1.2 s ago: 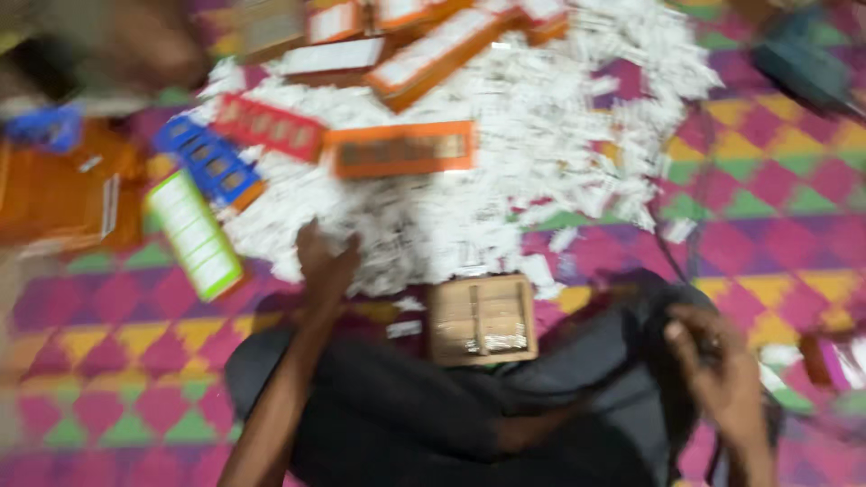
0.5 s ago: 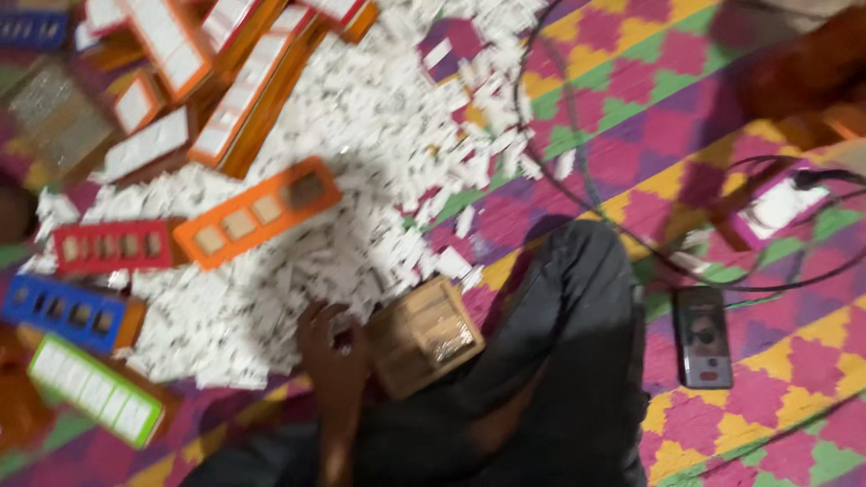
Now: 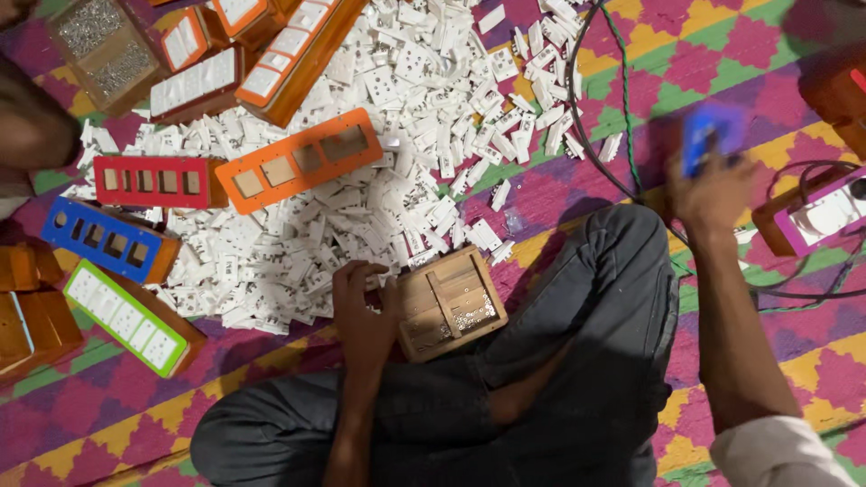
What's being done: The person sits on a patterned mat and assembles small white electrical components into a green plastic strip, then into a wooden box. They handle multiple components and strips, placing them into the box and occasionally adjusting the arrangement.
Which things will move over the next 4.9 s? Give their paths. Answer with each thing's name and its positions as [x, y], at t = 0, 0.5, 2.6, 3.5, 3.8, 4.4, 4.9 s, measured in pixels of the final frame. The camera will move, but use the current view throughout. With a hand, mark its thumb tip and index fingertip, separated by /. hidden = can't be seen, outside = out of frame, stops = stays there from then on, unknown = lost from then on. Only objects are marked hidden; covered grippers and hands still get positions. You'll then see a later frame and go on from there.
small blue two-slot faceplate: [709, 138] [695, 161] [419, 258] [450, 253] [453, 242] [396, 255] [401, 254]
white square socket module: hidden hidden hidden [451, 281] [449, 266] [405, 268] [409, 270]
left hand: [392, 279]/[383, 270] [413, 284]/[406, 273] [428, 274]/[418, 260] [432, 269]/[448, 249] [423, 268]/[437, 242] [420, 270]/[403, 255] [428, 274]/[409, 258]
right hand: [668, 146]/[723, 115] [714, 158]/[728, 148] unknown

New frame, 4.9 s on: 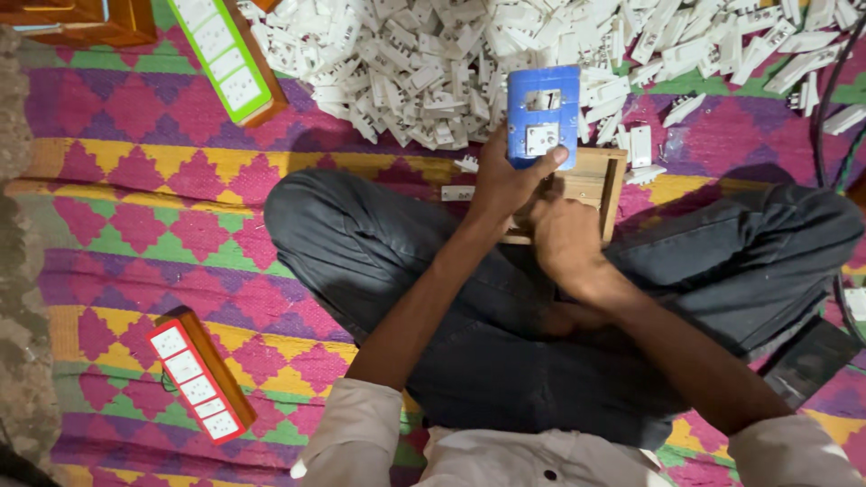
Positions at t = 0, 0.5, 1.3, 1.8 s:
small blue two-slot faceplate: [543, 116] [570, 138] [574, 141] [557, 133]
white square socket module: [541, 139] [564, 156] [566, 159] [556, 151]
left hand: [562, 153]/[547, 126] [581, 173]/[571, 144] [579, 177]/[571, 156] [570, 167]/[561, 151]
right hand: [542, 221]/[542, 220] [588, 164]/[581, 158] [614, 145]/[599, 151] [582, 200]/[587, 186]

